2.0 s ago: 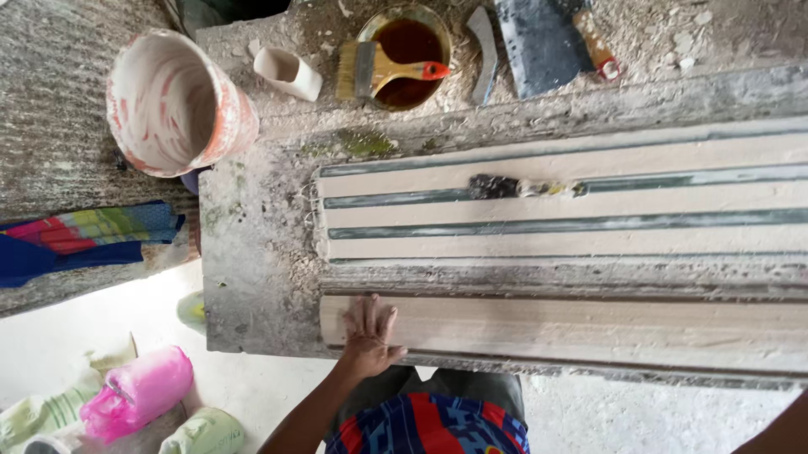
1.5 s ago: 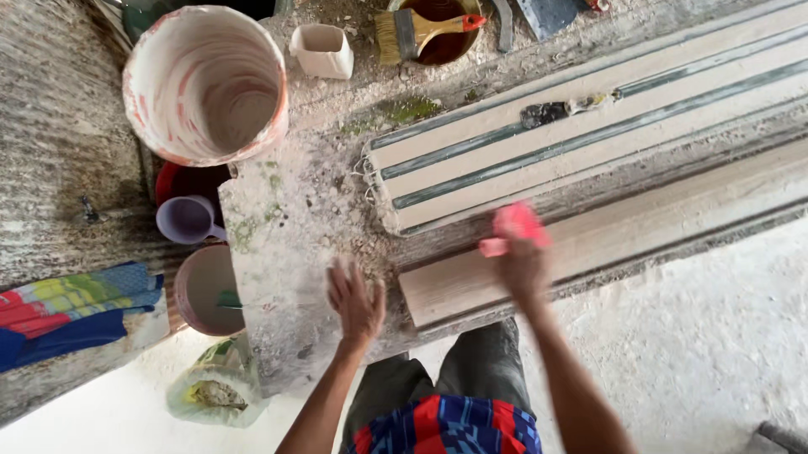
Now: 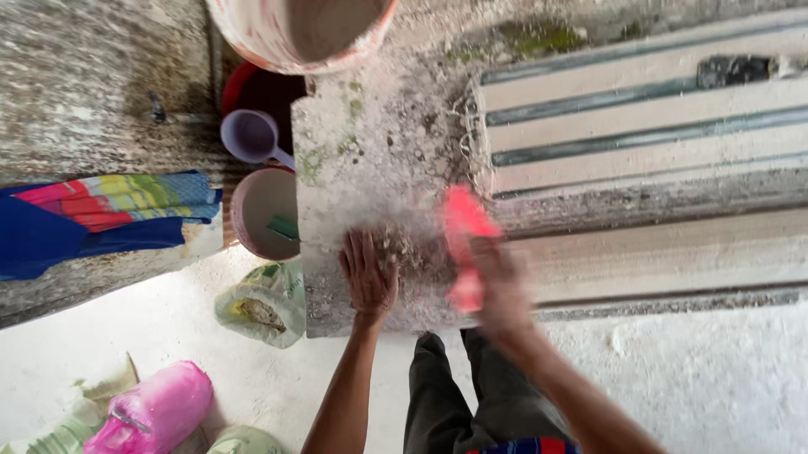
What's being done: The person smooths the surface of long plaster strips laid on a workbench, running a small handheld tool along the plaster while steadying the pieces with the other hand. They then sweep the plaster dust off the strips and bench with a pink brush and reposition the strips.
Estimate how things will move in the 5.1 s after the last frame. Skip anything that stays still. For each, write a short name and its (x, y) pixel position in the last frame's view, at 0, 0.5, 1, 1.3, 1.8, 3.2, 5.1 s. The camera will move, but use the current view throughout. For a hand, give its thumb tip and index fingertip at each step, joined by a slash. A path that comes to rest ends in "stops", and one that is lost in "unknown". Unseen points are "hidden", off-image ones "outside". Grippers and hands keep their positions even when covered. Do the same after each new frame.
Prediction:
pink hand brush: (467, 237) (433, 288) (447, 310) (455, 254) (362, 253) (248, 312) outside
left hand: (398, 255)/(365, 226) (400, 264)/(379, 233) (398, 265)/(383, 233) (402, 273)/(390, 238) (365, 284)/(332, 258) (217, 309)/(241, 315) (502, 265)/(461, 235)
right hand: (480, 276)/(473, 236) (451, 327)/(462, 287) (432, 330)/(464, 302) (424, 289)/(452, 260) (381, 249)/(340, 249) (255, 330)/(255, 313) outside

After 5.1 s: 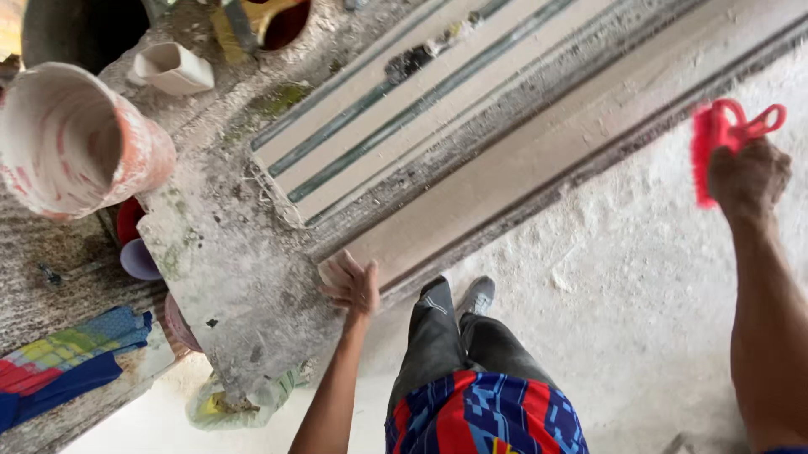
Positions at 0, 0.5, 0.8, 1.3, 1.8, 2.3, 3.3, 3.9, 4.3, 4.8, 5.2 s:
pink hand brush: (725, 143) (425, 207) (615, 45) (536, 93) (494, 118) outside (546, 196) (562, 189) (737, 84) (544, 202) outside
left hand: (369, 254)/(342, 246) (389, 276)/(352, 268) (407, 263)/(372, 252) (429, 244)/(385, 237) (447, 204)/(404, 210) (438, 220)/(407, 216) (468, 168)/(442, 145) (457, 183)/(430, 164) (429, 200)/(406, 180) (427, 180)/(399, 157) (430, 205)/(402, 188)
right hand: (686, 141)/(686, 150) (463, 210)/(454, 202) (619, 81)/(601, 59) (551, 104)/(537, 81) (544, 102)/(525, 96) outside (589, 182)/(572, 179) (613, 176)/(585, 167) (781, 77)/(745, 76) (582, 195)/(564, 190) outside

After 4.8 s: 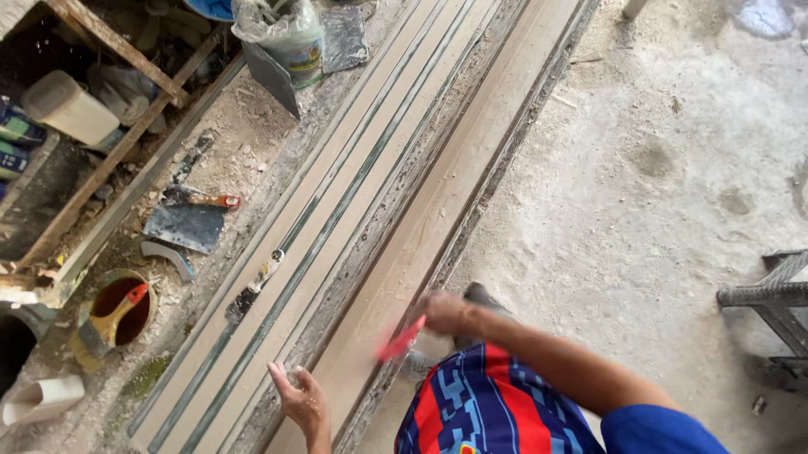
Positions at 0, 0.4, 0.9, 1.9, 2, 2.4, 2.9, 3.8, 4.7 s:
pink hand brush: (403, 339) (511, 135) (522, 91) (384, 217) (349, 276) (475, 66) (421, 159) outside outside
left hand: (299, 370)/(268, 363) (315, 387)/(285, 385) (382, 337)/(352, 336) (376, 307)/(348, 306) (372, 304)/(342, 304) (368, 377)/(344, 394) (352, 276)/(327, 282) (413, 241)/(393, 265) (456, 335)/(444, 350)
right hand: (428, 319)/(415, 320) (529, 144)/(509, 141) (540, 83)/(524, 91) (417, 206)/(403, 205) (363, 252)/(346, 257) (490, 55)/(491, 56) (437, 149)/(419, 160) outside outside

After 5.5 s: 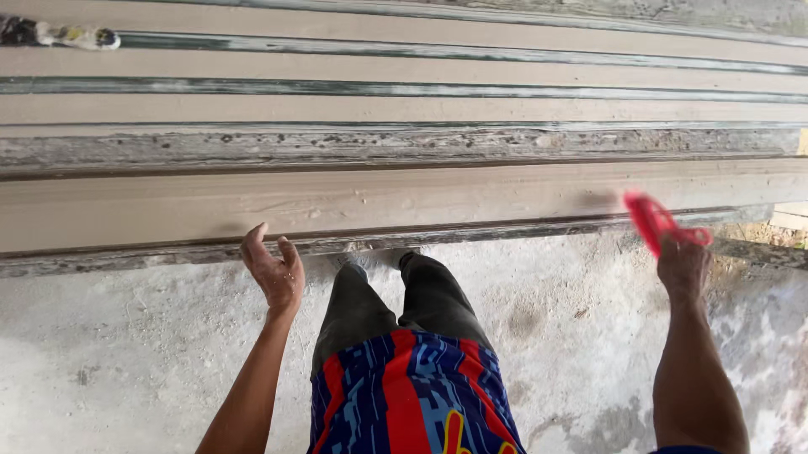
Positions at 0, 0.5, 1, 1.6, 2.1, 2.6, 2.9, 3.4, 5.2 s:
pink hand brush: (656, 223) (581, 213) (575, 161) (758, 177) (709, 221) (582, 142) (672, 138) (581, 137) outside
left hand: (283, 234)/(263, 225) (323, 228)/(300, 218) (409, 246)/(391, 233) (454, 202)/(402, 195) (479, 196)/(428, 195) (506, 177)/(444, 184) (509, 180)/(444, 189) (512, 172)/(452, 177) unknown
right hand: (663, 224)/(663, 236) (602, 216)/(590, 217) (576, 161)/(564, 150) (750, 179)/(743, 185) (736, 226)/(721, 225) (599, 149)/(599, 137) (696, 144)/(687, 136) (620, 142)/(604, 138) outside

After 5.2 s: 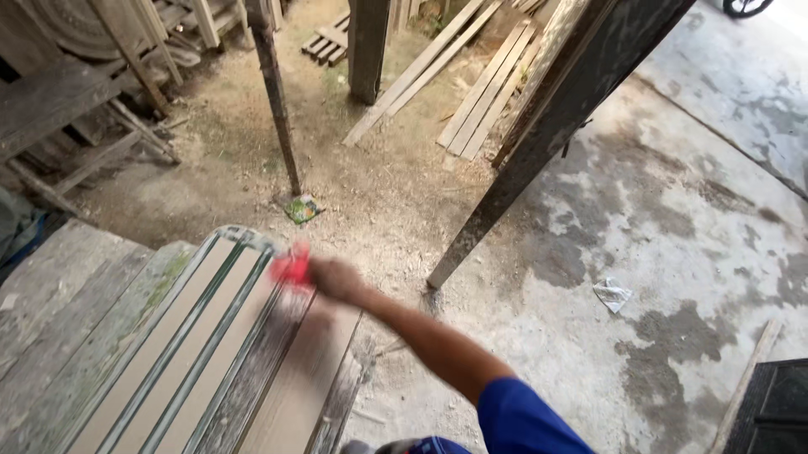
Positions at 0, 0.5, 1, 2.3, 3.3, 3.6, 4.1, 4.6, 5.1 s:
pink hand brush: (292, 266) (305, 279) (412, 260) (367, 228) outside outside outside outside outside
right hand: (298, 275)/(300, 267) (311, 286)/(311, 289) (414, 276)/(414, 273) (356, 227)/(357, 226) outside outside outside outside outside

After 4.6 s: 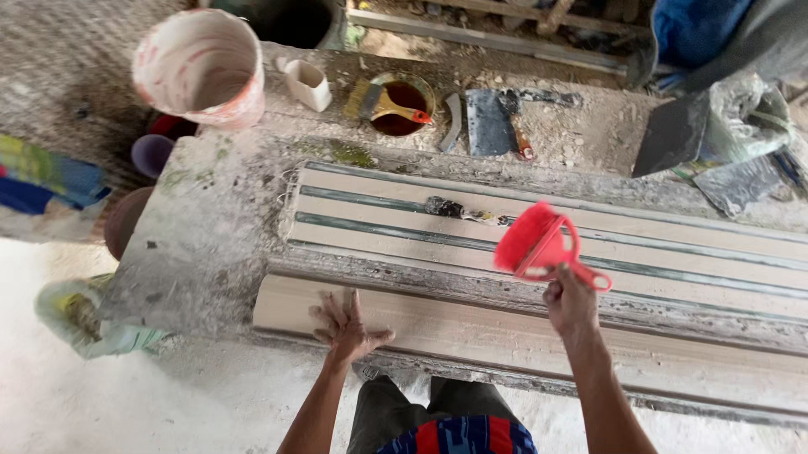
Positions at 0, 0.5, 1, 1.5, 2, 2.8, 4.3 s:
pink hand brush: (543, 246) (575, 142) (568, 160) stops
long plaster strip: (543, 339) (543, 339) (543, 339) (441, 321) (519, 357) (462, 358) (562, 386)
left hand: (392, 330)/(346, 287) (374, 365)/(327, 320) (372, 352)/(329, 304) (278, 314)/(269, 291) (265, 301)/(261, 300) (271, 301)/(278, 296) (317, 300)/(322, 314)
right hand: (563, 261)/(556, 265) (588, 143)/(588, 147) (579, 216)/(579, 210) (495, 354)/(503, 351) (407, 335)/(440, 353) (414, 320)/(424, 366) (399, 336)/(376, 341)

